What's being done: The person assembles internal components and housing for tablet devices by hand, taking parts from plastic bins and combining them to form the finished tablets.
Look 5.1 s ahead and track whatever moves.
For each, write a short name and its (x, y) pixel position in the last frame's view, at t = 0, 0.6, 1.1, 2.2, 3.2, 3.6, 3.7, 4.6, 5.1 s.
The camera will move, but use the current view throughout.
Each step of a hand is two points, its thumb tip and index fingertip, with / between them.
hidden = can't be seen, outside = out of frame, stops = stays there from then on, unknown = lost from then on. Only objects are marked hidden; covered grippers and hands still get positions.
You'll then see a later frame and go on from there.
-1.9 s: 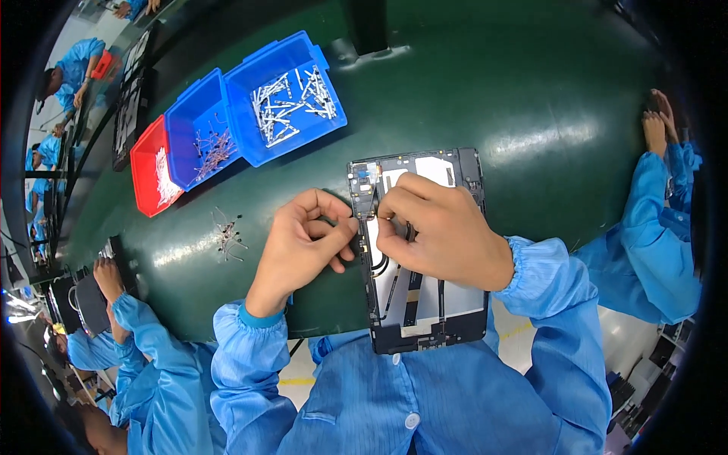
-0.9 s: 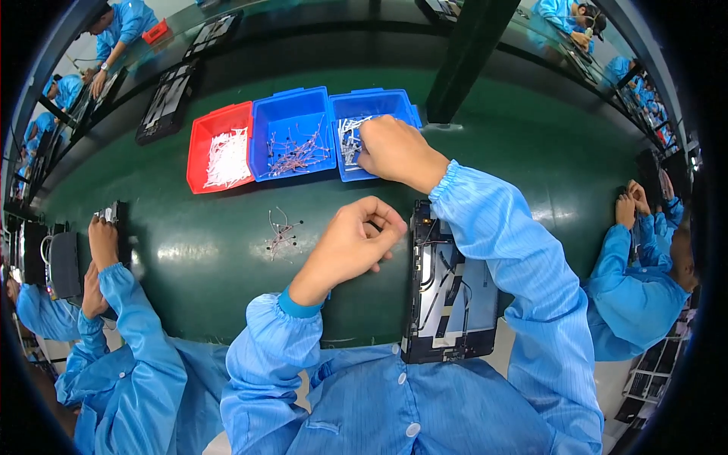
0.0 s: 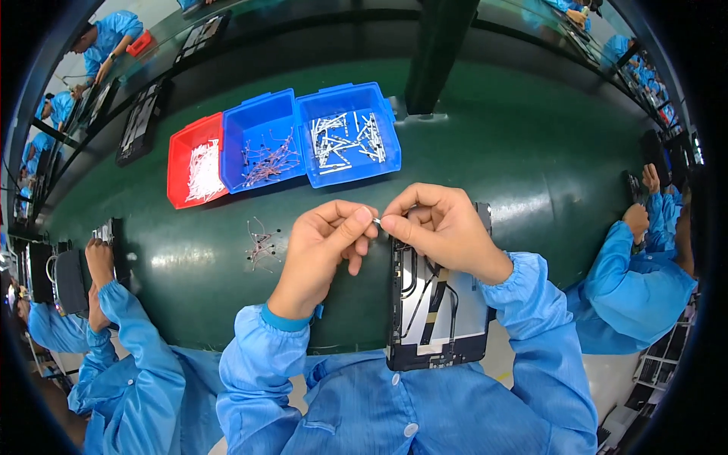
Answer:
open black tablet assembly: (439, 291) (439, 291) (438, 285) (436, 158) (460, 169) (449, 165) (449, 166) (457, 166) (451, 162)
small white button strip: (378, 221) (469, 199) (479, 261) (520, 225) (520, 242) (515, 236) (516, 239) (522, 237) (519, 230)
left hand: (364, 209)/(373, 215) (182, 171)/(184, 166) (416, 297)/(400, 266) (449, 229)/(446, 199) (459, 231)/(454, 181) (454, 230)/(453, 193) (456, 229)/(453, 196) (453, 232)/(452, 190) (457, 231)/(454, 190)
right hand: (391, 224)/(390, 220) (474, 200)/(473, 201) (482, 261)/(486, 260) (526, 226)/(526, 221) (524, 242)/(531, 241) (526, 228)/(526, 222) (528, 220)/(526, 211) (526, 244)/(536, 188) (517, 258)/(531, 189)

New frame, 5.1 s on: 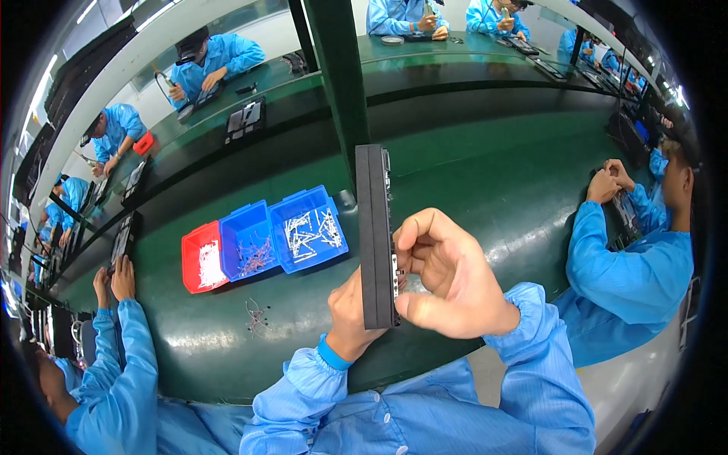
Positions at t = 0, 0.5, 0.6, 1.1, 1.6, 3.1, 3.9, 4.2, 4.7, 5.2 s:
open black tablet assembly: (377, 237) (388, 239) (389, 238) (380, 238) (377, 239) (407, 173) (331, 157) stops
thin wire with small black component: hidden hidden hidden hidden hidden hidden (266, 309) (270, 312) (272, 298) (348, 293)
left hand: (401, 288)/(385, 257) (399, 284)/(380, 249) (398, 285)/(381, 250) (397, 288)/(383, 252) (400, 285)/(376, 244) (362, 329)/(361, 310) (261, 319)/(258, 310) (266, 312)/(264, 308) (263, 301)/(265, 296) (339, 294)/(342, 289)
right hand: (400, 297)/(399, 244) (410, 263)/(405, 230) (410, 263)/(405, 228) (408, 283)/(403, 229) (406, 279)/(404, 223) (462, 169)/(458, 183) (418, 189)/(411, 185) (421, 195)/(413, 191) (419, 198)/(414, 194) (360, 299)/(357, 287)

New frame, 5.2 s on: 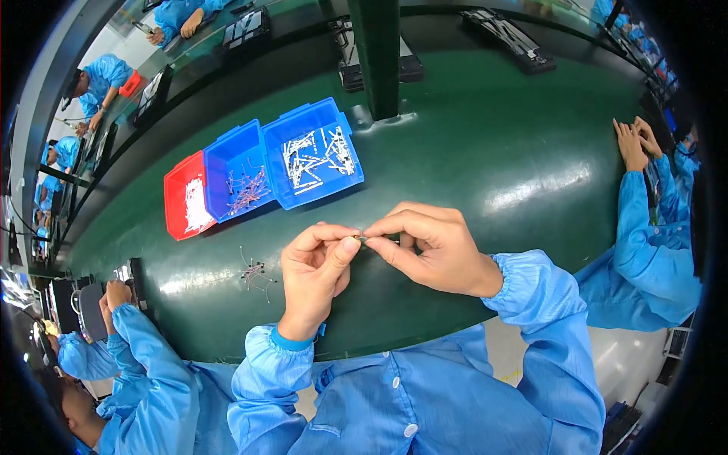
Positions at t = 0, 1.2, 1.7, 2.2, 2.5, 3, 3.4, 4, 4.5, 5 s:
open black tablet assembly: (508, 40) (483, 34) (474, 61) (449, 224) (449, 226) (414, 289) (410, 294) stops
thin wire with small black component: (362, 238) (385, 237) (388, 241) (431, 251) (445, 233) (420, 314) (355, 283) (357, 268) stops
left hand: (351, 240)/(354, 232) (369, 238)/(367, 237) (372, 237)/(371, 239) (424, 257)/(421, 250) (436, 242)/(433, 236) (410, 317)/(409, 313) (349, 288)/(344, 280) (344, 277)/(338, 261) (349, 269)/(347, 269) (348, 271)/(344, 271)
right hand: (378, 247)/(374, 231) (516, 53)/(512, 58) (488, 109)/(487, 109) (494, 312)/(470, 274) (479, 153)/(482, 145) (441, 210)/(455, 201) (380, 284)/(375, 247) (373, 276)/(369, 268) stops

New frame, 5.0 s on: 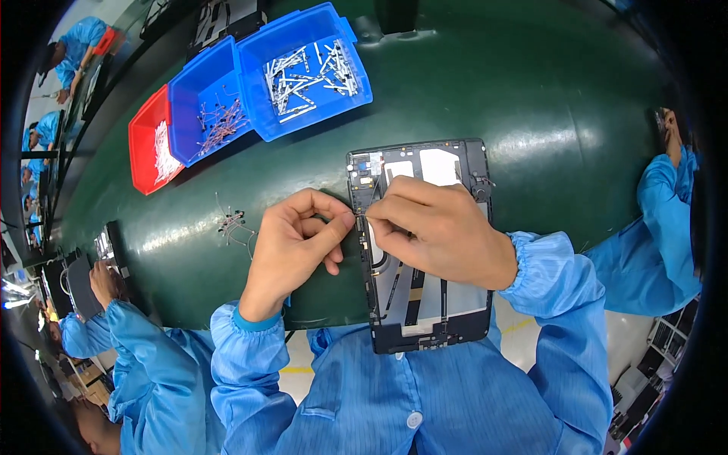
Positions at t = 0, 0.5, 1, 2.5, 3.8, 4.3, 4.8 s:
open black tablet assembly: (422, 248) (422, 248) (422, 248) (422, 248) (422, 248) (427, 248) (447, 93)
small white button strip: hidden hidden hidden hidden (416, 143) (465, 186) (644, 163)
left hand: (350, 219)/(345, 219) (349, 220)/(344, 220) (352, 222)/(345, 218) (335, 188)/(333, 183) (137, 148)/(139, 148) (373, 268)/(352, 221) (475, 210)/(470, 174)
right hand: (389, 226)/(384, 220) (385, 228)/(385, 223) (391, 231)/(391, 226) (321, 94)/(319, 79) (424, 139)/(420, 143) (474, 183)/(474, 185) (653, 173)/(645, 165)

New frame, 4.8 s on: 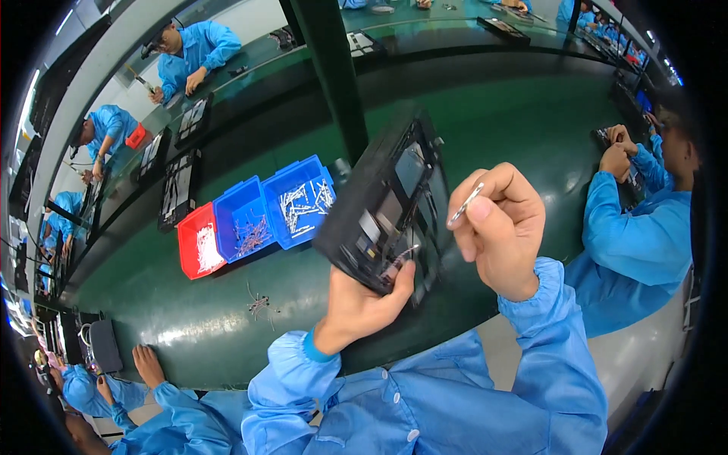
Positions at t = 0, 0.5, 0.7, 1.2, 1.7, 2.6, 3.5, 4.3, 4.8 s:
open black tablet assembly: (384, 207) (358, 196) (360, 198) (366, 199) (372, 203) (368, 198) (370, 200) (368, 197) (364, 198)
small white button strip: (466, 202) (384, 232) (385, 236) (390, 243) (395, 247) (391, 243) (395, 244) (393, 239) (390, 241)
left hand: (409, 270)/(402, 250) (392, 245)/(382, 229) (393, 249)/(383, 231) (399, 251)/(383, 229) (397, 254)/(384, 229) (391, 251)/(379, 223) (397, 246)/(373, 210) (394, 249)/(377, 212) (399, 252)/(367, 204)
right hand: (474, 203)/(471, 202) (390, 232)/(394, 229) (391, 236)/(394, 231) (396, 243)/(402, 241) (400, 244)/(408, 245) (397, 242)/(393, 202) (399, 227)/(394, 195) (398, 239)/(392, 189) (399, 264)/(394, 195)

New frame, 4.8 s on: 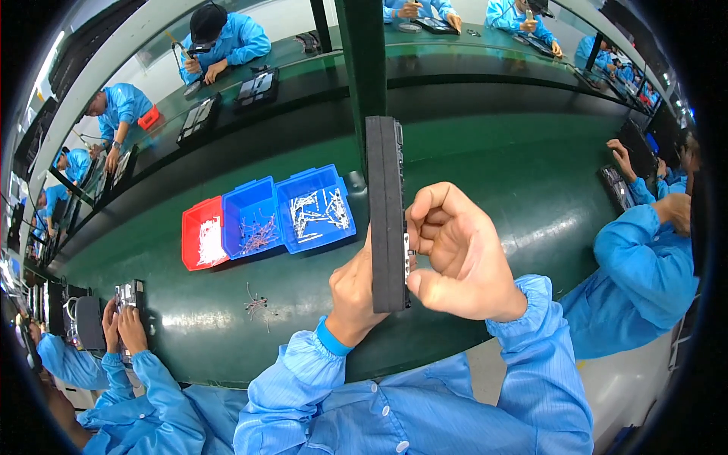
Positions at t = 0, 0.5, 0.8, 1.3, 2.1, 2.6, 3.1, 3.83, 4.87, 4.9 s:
open black tablet assembly: (388, 214) (345, 247) (366, 277) (441, 203) (331, 147) stops
thin wire with small black component: hidden hidden hidden hidden hidden hidden (285, 307) (358, 256) (366, 259) (366, 259)
left hand: (405, 269)/(381, 220) (415, 268)/(412, 249) (432, 266)/(411, 258) (431, 278)/(425, 264) (432, 286)/(430, 276) (359, 316)/(355, 304) (282, 313)/(281, 308) (348, 251)/(356, 251) (360, 263)/(365, 255) (359, 264)/(364, 256)
right hand: (413, 280)/(414, 214) (506, 274)/(491, 262) (507, 277)/(485, 272) (519, 190)/(503, 188) (435, 169)/(432, 164) (419, 192)/(417, 188) (414, 197)/(411, 194) (363, 262)/(361, 257) (374, 266)/(372, 261) (373, 266)/(372, 261)

